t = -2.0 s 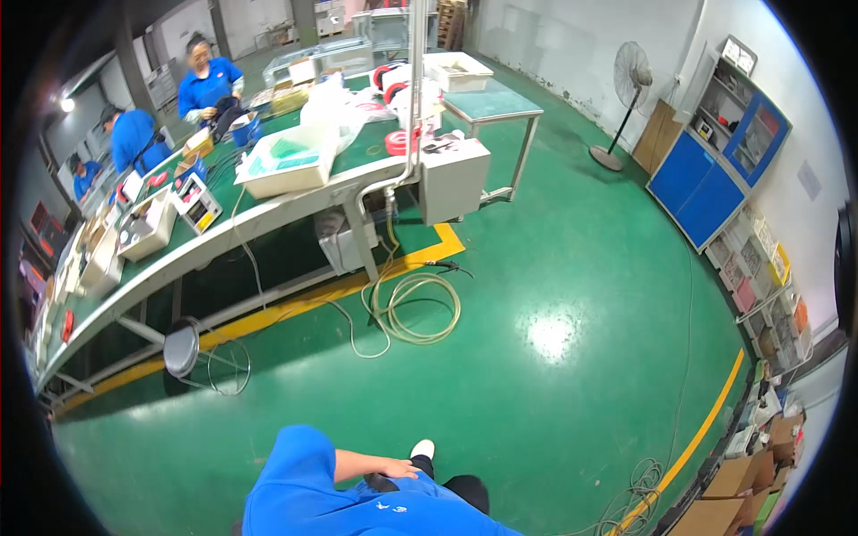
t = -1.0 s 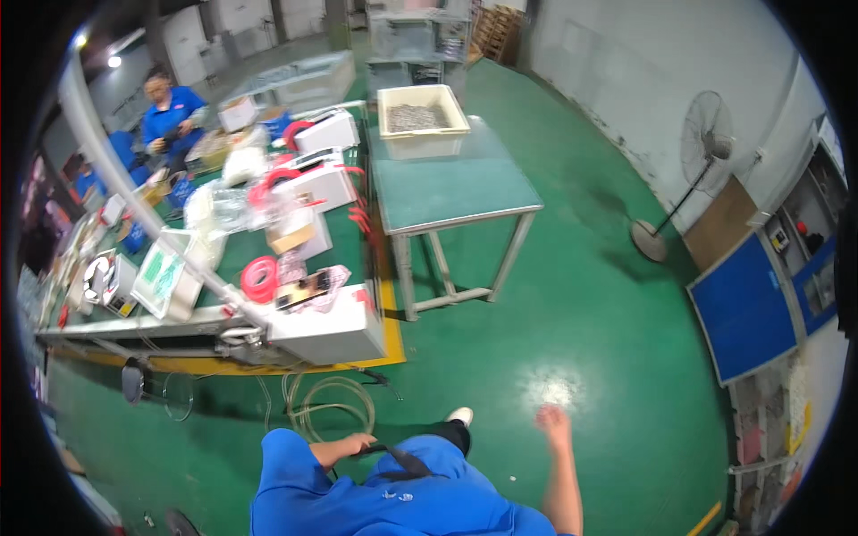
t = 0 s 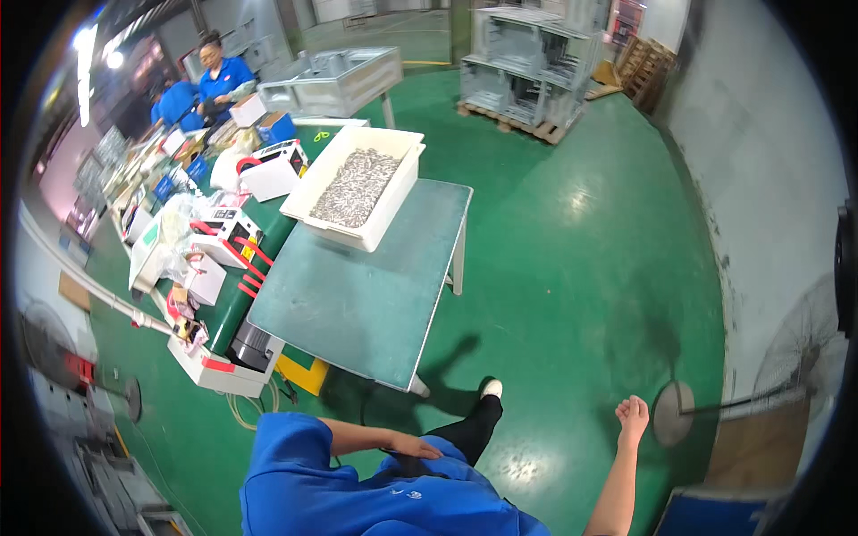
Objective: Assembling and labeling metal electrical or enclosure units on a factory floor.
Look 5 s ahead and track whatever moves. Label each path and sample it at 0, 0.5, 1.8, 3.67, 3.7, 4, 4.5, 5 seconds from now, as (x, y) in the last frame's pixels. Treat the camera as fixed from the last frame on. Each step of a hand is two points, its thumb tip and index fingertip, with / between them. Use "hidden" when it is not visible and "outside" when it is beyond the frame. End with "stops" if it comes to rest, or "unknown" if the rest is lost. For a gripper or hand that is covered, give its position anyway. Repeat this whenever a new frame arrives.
left hand: (434, 461)/(440, 457) (559, 153)/(572, 177) (373, 94)/(373, 95) (303, 161)/(306, 162) (305, 158)/(308, 159) (315, 151)/(317, 152) (317, 152)/(317, 154) (309, 161)/(309, 170)
right hand: (630, 403)/(627, 401) (601, 401)/(596, 407) (493, 165)/(494, 167) (395, 135)/(396, 138) stops

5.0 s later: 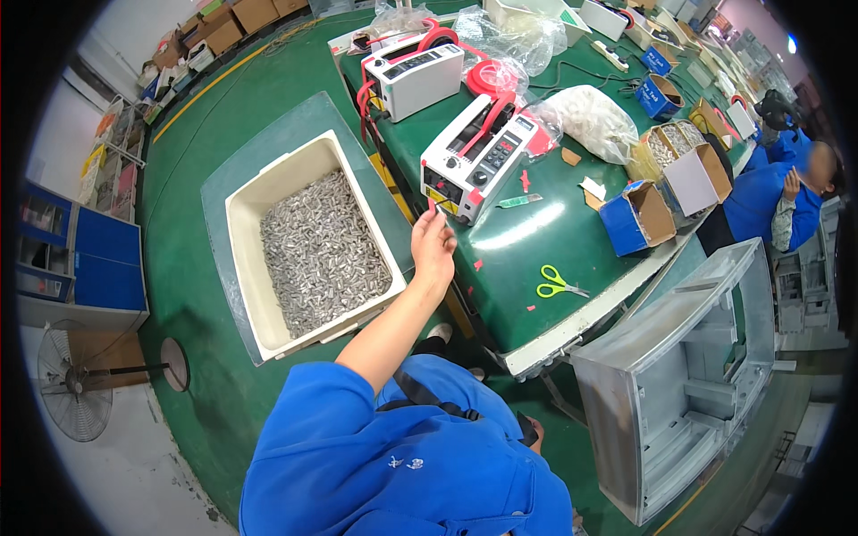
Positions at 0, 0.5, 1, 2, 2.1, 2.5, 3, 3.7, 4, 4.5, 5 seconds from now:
short red tape strip: (432, 205) (423, 177) (426, 200) (465, 226) (469, 231) (474, 237) (474, 244) (472, 252) stops
short red tape strip: hidden hidden (453, 206) (481, 244) (482, 246) (484, 249) (481, 254) (481, 262) stops
left hand: (440, 215)/(433, 212) (438, 183)/(422, 185) (438, 207)/(429, 203) (458, 243)/(463, 234) (461, 244)/(466, 236) (464, 247)/(469, 241) (463, 250)/(469, 251) (455, 258)/(466, 259) (453, 260)/(464, 261) unknown

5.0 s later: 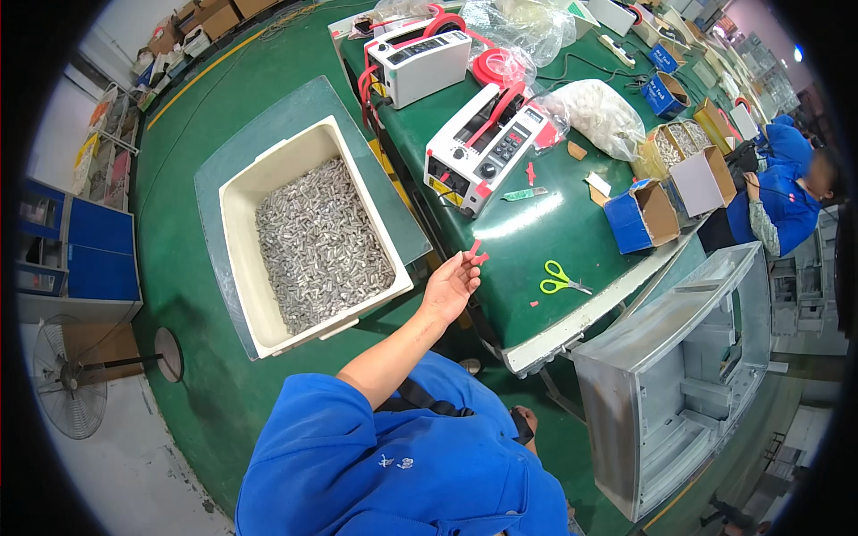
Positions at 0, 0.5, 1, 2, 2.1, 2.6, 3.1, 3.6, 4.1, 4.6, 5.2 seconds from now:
short red tape strip: (475, 248) (472, 248) (472, 249) (480, 259) (480, 259) (482, 260) (492, 268) (554, 363) (569, 449) (588, 528) (643, 526)
short red tape strip: (480, 259) (478, 259) (479, 260) (485, 267) (488, 267) (489, 271) (499, 280) (553, 378) (562, 461) outside (654, 525)
left hand: (457, 254)/(469, 256) (455, 254)/(467, 255) (455, 256)/(466, 257) (461, 263)/(473, 264) (462, 264)/(475, 264) (464, 268)/(477, 265) (475, 274)/(487, 275) (539, 357)/(547, 364) (560, 445)/(563, 447) (581, 529)/(584, 526) (643, 523)/(639, 523)
right hand: (519, 408)/(515, 406) (515, 406)/(515, 407) (519, 406)/(516, 405) (516, 408)/(515, 407) (517, 407)/(516, 407) (517, 408)/(515, 407) (529, 395)/(527, 392) (556, 396)/(562, 390) (561, 470)/(564, 467) outside (644, 530)/(653, 531)

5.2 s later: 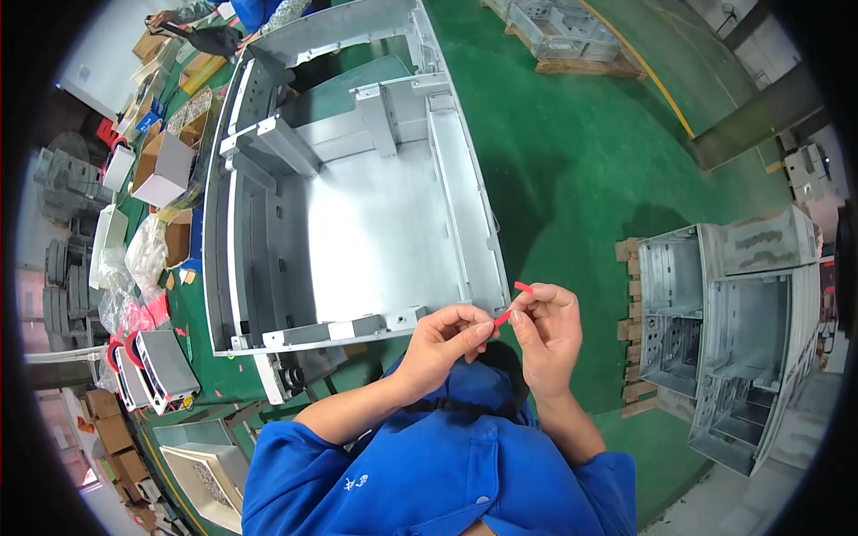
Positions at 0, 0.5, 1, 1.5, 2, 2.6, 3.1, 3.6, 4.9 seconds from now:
short red tape strip: (501, 319) (490, 268) (497, 261) (486, 250) stops
short red tape strip: (523, 287) (500, 232) (499, 229) (500, 222) (508, 228) (506, 226) (504, 225) (502, 224) (498, 208)
left hand: (483, 325)/(491, 325) (468, 265)/(471, 254) (487, 257)/(490, 249) (478, 245)/(479, 234) (479, 236)/(476, 228) stops
right hand: (516, 316)/(537, 290) (503, 264)/(512, 232) (509, 255)/(511, 232) (511, 247)/(513, 221) (516, 250)/(518, 229) (512, 250)/(515, 228) (511, 250)/(514, 226) (509, 250)/(513, 226) (492, 246)/(504, 210)

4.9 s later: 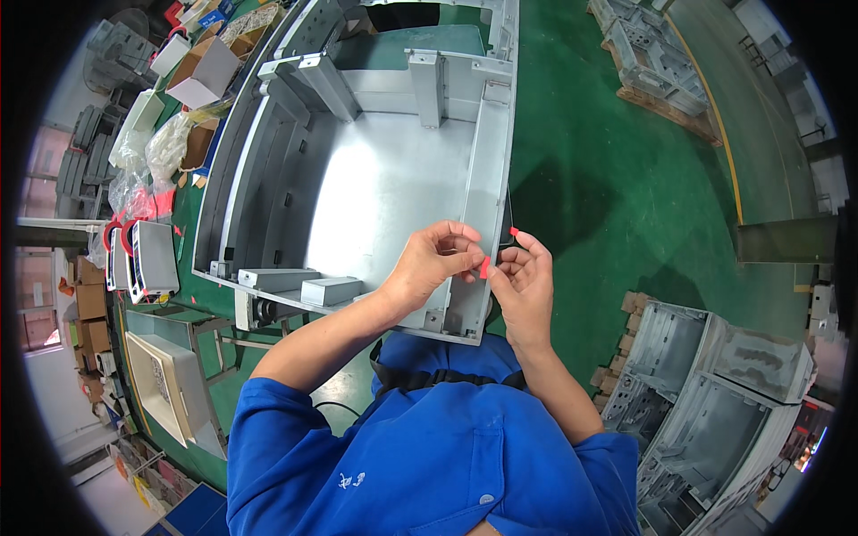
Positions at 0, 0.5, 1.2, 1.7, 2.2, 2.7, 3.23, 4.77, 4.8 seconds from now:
short red tape strip: (513, 232) (515, 231) (513, 233) (515, 231) (514, 231) (515, 217) (531, 238) (499, 224) (499, 227)
right hand: (490, 269)/(519, 236) (492, 269)/(520, 234) (492, 271)/(518, 237) (492, 272)/(518, 236) (496, 268)/(519, 235) (490, 251)/(520, 221) (521, 261)/(534, 241) (510, 248)/(510, 222) (513, 249)/(511, 226)

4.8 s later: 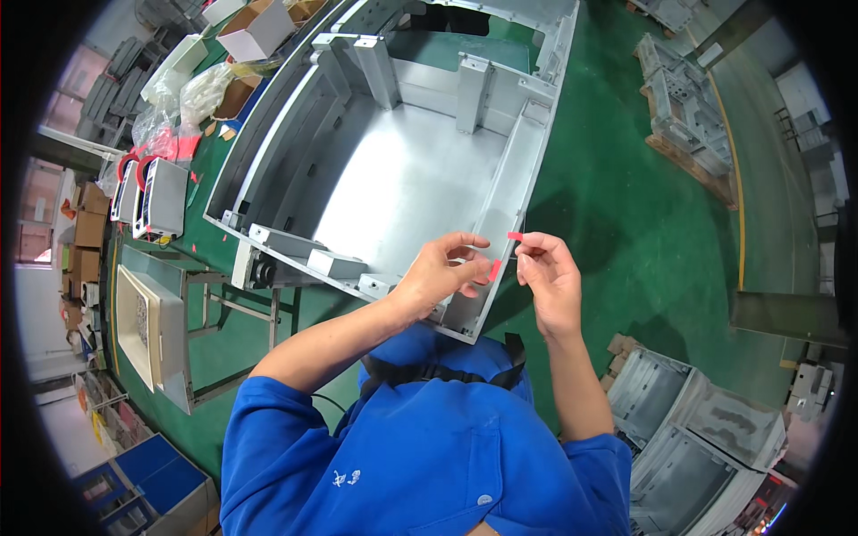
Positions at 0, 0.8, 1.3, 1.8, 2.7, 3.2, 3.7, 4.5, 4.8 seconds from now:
short red tape strip: (495, 271) (496, 269) hidden hidden (131, 287) (147, 212) (150, 220) stops
short red tape strip: (515, 236) (512, 268) (435, 324) (233, 388) (184, 263) hidden hidden hidden hidden
left hand: (489, 267)/(487, 247) (488, 259)/(490, 230) (421, 338)/(420, 304) (229, 361)/(221, 341) (121, 267)/(120, 259) (145, 210)/(141, 203) (146, 206)/(145, 197) unknown
right hand: (524, 258)/(527, 237) (527, 281)/(524, 269) (444, 331)/(447, 322) (234, 386)/(233, 384) (185, 268)/(185, 264) (167, 207)/(172, 204) (164, 188)/(175, 184) stops

